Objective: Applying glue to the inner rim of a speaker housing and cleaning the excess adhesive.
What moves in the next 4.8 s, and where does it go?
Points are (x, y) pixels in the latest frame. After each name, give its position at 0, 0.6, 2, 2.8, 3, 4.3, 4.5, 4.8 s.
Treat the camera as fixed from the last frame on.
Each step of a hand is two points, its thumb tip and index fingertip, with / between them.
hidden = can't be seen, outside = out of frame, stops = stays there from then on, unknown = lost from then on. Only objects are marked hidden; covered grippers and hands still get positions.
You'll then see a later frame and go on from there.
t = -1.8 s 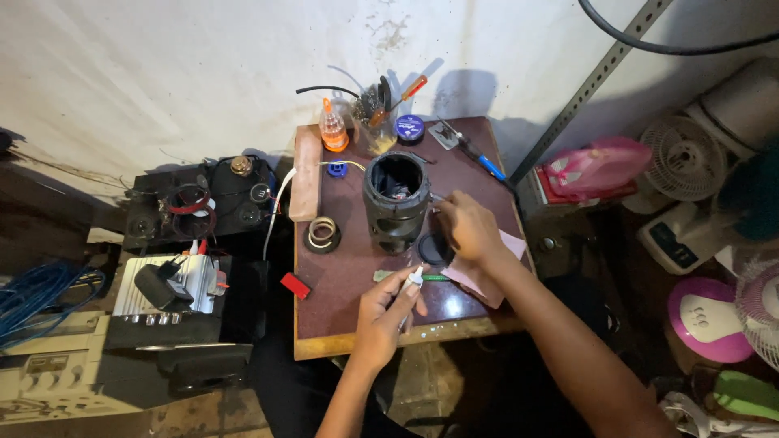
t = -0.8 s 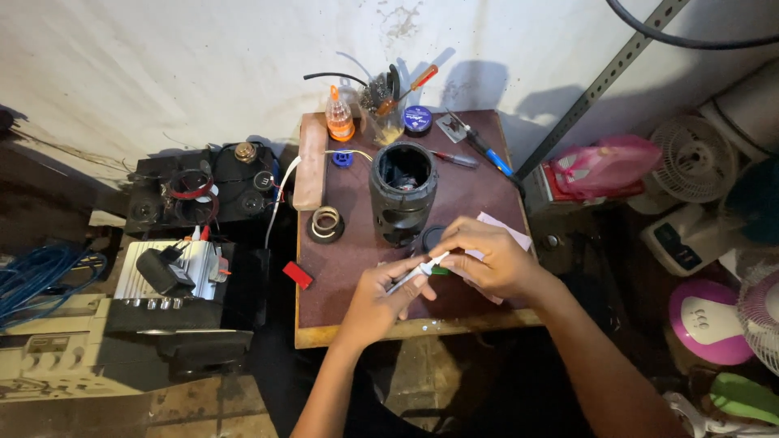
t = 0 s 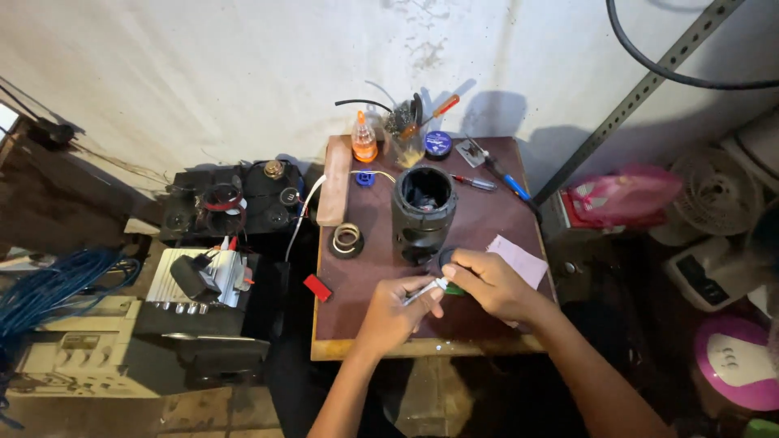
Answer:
round black speaker end cap: (449, 258) (449, 258) (457, 259) (491, 273) (482, 257) (467, 273) stops
small white glue tube: (425, 291) (437, 295) (465, 224) stops
left hand: (440, 291)/(445, 278) (439, 301)/(442, 287) (383, 285)/(386, 274) (468, 276)/(463, 241) (460, 272)/(439, 229) (457, 279)/(448, 246) (447, 271)/(451, 249) (436, 285)/(439, 238)
right hand: (450, 266)/(460, 286) (467, 275)/(480, 293) (467, 250)/(466, 240) (516, 297)/(501, 298) (527, 280)/(522, 249) (489, 258)/(487, 256) (487, 255)/(483, 255) (482, 252)/(480, 253)

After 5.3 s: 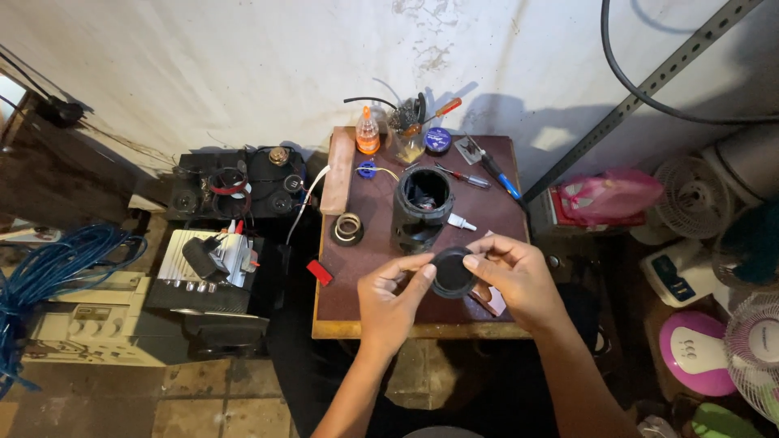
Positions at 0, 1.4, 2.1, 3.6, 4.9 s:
round black speaker end cap: (453, 271) (424, 185) stops
left hand: (437, 269)/(435, 252) (399, 202)/(393, 186) (411, 200)/(396, 181) (411, 200)/(395, 182) (406, 192)/(401, 163)
right hand: (467, 258)/(466, 254) (434, 163)/(434, 163) (433, 166)/(431, 164) (440, 166)/(437, 159) (460, 205)/(438, 191)

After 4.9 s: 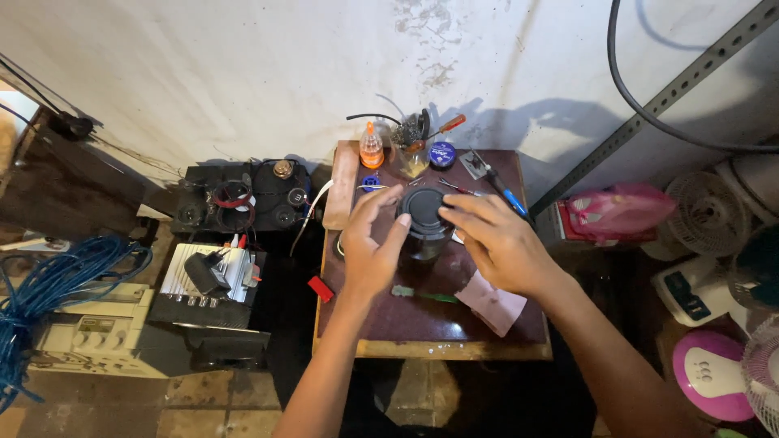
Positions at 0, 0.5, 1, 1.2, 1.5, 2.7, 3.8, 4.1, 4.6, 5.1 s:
right hand: (462, 229)/(440, 215) (446, 242)/(434, 232) (446, 245)/(439, 231) (457, 237)/(449, 226) (460, 232)/(448, 220) (478, 206)/(446, 196) (442, 203)/(405, 207) (442, 215)/(407, 221) (419, 242)/(409, 225) (441, 250)/(434, 236)

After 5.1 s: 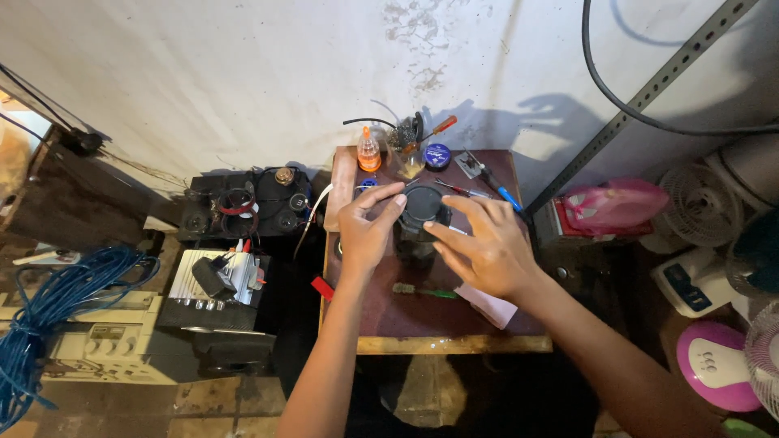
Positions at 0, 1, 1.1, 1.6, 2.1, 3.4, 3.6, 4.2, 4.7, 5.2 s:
round black speaker end cap: (424, 204) (422, 205) (422, 206) (423, 206) (425, 205) (436, 229) (434, 229) (421, 215) (420, 205) (417, 209)
green toothbrush: (425, 292) (425, 292) (425, 292) (425, 292) (425, 292) (425, 292) (425, 292) (425, 292) (412, 300) (448, 227)
left hand: (405, 198)/(402, 185) (416, 220)/(409, 195) (418, 222)/(409, 194) (436, 217)/(422, 175) (447, 210)/(406, 151) (458, 264)/(399, 191) (456, 263)/(397, 190) (442, 244)/(378, 176) (431, 234)/(404, 180) (425, 226)/(411, 185)
right hand: (436, 241)/(428, 228) (451, 232)/(441, 212) (452, 232)/(443, 213) (439, 232)/(442, 191) (434, 253)/(455, 191) (414, 277)/(420, 232) (413, 278)/(420, 244) (469, 214)/(471, 214) (421, 306)/(421, 295) (469, 233)/(456, 241)

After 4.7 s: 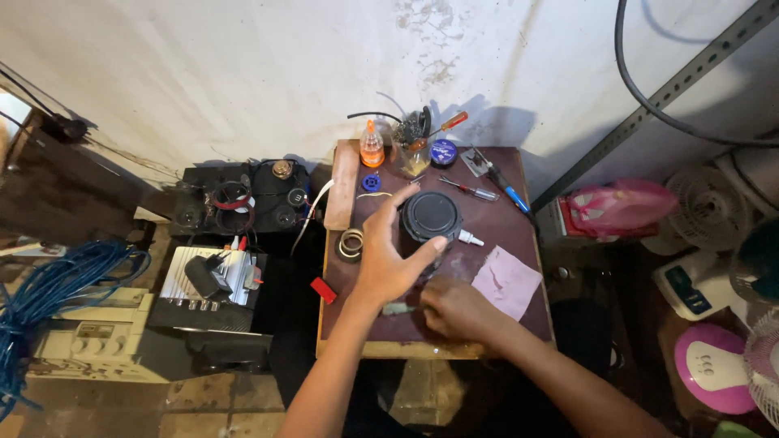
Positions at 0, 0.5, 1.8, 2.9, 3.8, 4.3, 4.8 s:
black cylindrical speaker housing: (428, 234) (425, 237) (427, 242) (434, 245) (436, 258) (446, 243) (426, 224)
round black speaker end cap: (432, 214) (429, 218) (428, 221) (436, 220) (445, 220) (450, 219) (398, 202)
green toothbrush: (416, 308) (462, 243) (449, 222) (425, 326) (420, 332) (440, 325) (440, 325)
left hand: (442, 246)/(414, 187) (436, 237)/(422, 192) (436, 236)/(422, 190) (435, 226)/(423, 189) (509, 229)/(477, 175) (464, 237)/(449, 172) (449, 215)/(409, 148)
right hand: (425, 313)/(425, 301) (484, 246)/(470, 253) (468, 211)/(470, 219) (410, 331)/(412, 331) (428, 298)/(434, 293) (438, 290)/(449, 279) (472, 253)/(454, 237)

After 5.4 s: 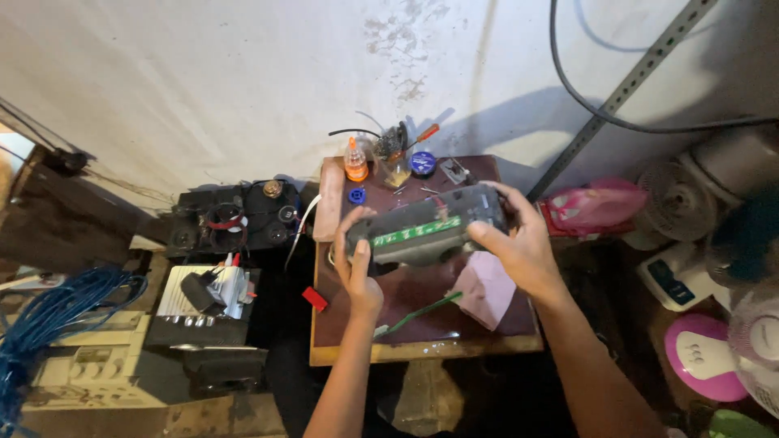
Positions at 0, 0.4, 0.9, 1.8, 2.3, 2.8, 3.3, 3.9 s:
black cylindrical speaker housing: (426, 229) (425, 238) (416, 230) (435, 206) (420, 223) (406, 239) (403, 237) (410, 237)
left hand: (362, 240)/(359, 208) (382, 225)/(400, 214) (379, 237)/(377, 225) (376, 237)/(387, 232) (371, 234)/(398, 227) (379, 243)/(377, 231) (364, 228)/(370, 204) (390, 219)/(383, 197)
right hand: (470, 228)/(484, 184) (416, 253)/(443, 189) (399, 243)/(424, 185) (428, 200)/(460, 151) (410, 230)/(430, 166) (393, 253)/(408, 197) (395, 266)/(407, 190) (428, 228)/(428, 203)

